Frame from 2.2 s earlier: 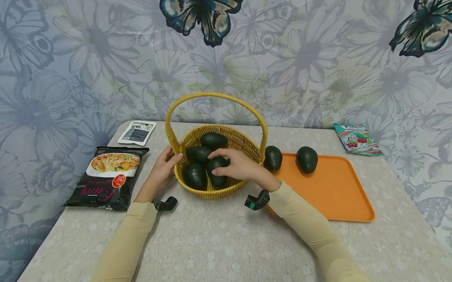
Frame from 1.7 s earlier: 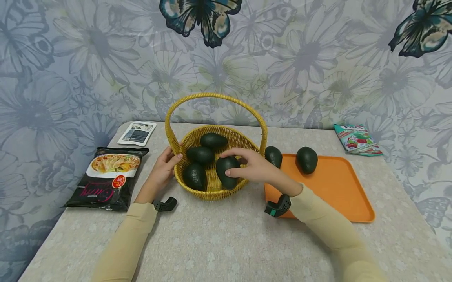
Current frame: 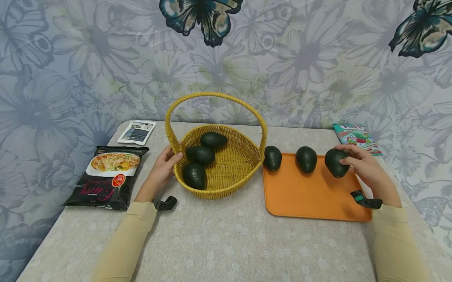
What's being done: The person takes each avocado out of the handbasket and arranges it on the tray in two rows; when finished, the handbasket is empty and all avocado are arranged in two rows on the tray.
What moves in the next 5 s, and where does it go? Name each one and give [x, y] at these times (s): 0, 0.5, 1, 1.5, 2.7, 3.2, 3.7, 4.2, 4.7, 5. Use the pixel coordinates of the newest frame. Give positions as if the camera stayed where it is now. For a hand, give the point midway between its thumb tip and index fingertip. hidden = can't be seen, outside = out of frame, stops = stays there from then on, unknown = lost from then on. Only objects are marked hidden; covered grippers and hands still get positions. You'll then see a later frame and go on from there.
right hand: [330, 154] [332, 154] [332, 154] [333, 153] [332, 152] [335, 151] [339, 148] [323, 140] [274, 154] [239, 164]

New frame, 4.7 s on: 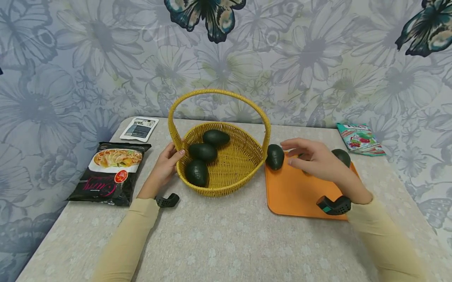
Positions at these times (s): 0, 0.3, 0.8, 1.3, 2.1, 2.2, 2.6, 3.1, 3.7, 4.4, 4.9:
dark green avocado: [196, 173] [196, 173] [196, 173] [198, 175] [199, 175] [199, 175] [200, 176] [201, 174] [202, 171] [203, 169] [217, 167]
right hand: [278, 152] [242, 162] [201, 169] [190, 170] [188, 173] [189, 174] [188, 176] [189, 172] [189, 166] [191, 161] [208, 157]

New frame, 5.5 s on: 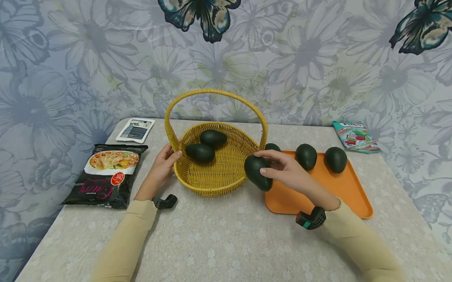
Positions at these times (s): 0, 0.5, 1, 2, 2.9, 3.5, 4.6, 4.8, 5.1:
dark green avocado: [258, 172] [283, 178] [285, 187] [282, 191] [280, 189] stops
right hand: [252, 162] [276, 167] [277, 177] [274, 181] [273, 180] [274, 179] [287, 168] [285, 165] [276, 156]

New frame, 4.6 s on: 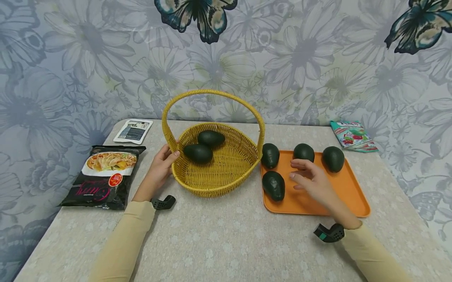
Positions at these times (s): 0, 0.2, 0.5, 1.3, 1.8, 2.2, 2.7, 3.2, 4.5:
right hand: [284, 168] [283, 165] [274, 156] [250, 151] [209, 152] [193, 145] [185, 148] [182, 158] [180, 160]

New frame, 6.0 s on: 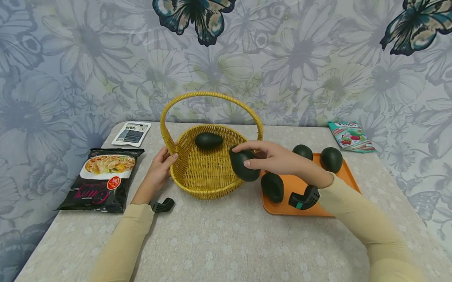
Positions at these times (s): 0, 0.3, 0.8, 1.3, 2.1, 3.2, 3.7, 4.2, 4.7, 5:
dark green avocado: [244, 164] [273, 165] [310, 173] [315, 184] [312, 187] [312, 187] [296, 185] [293, 183] [296, 185] [296, 186]
right hand: [234, 157] [264, 159] [302, 165] [308, 177] [304, 179] [304, 177] [301, 180] [294, 180] stops

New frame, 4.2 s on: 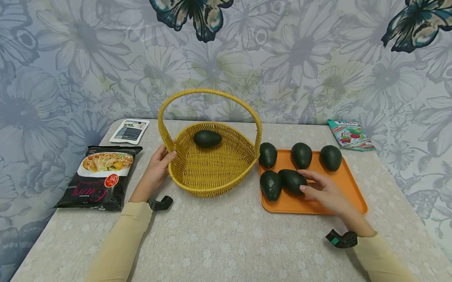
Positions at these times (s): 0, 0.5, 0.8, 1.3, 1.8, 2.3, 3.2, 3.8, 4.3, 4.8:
dark green avocado: [292, 182] [295, 184] [295, 185] [300, 187] [312, 187] [311, 186] [312, 187] [313, 188] [313, 188] hidden
right hand: [294, 179] [294, 182] [291, 181] [293, 181] [303, 180] [303, 180] unknown

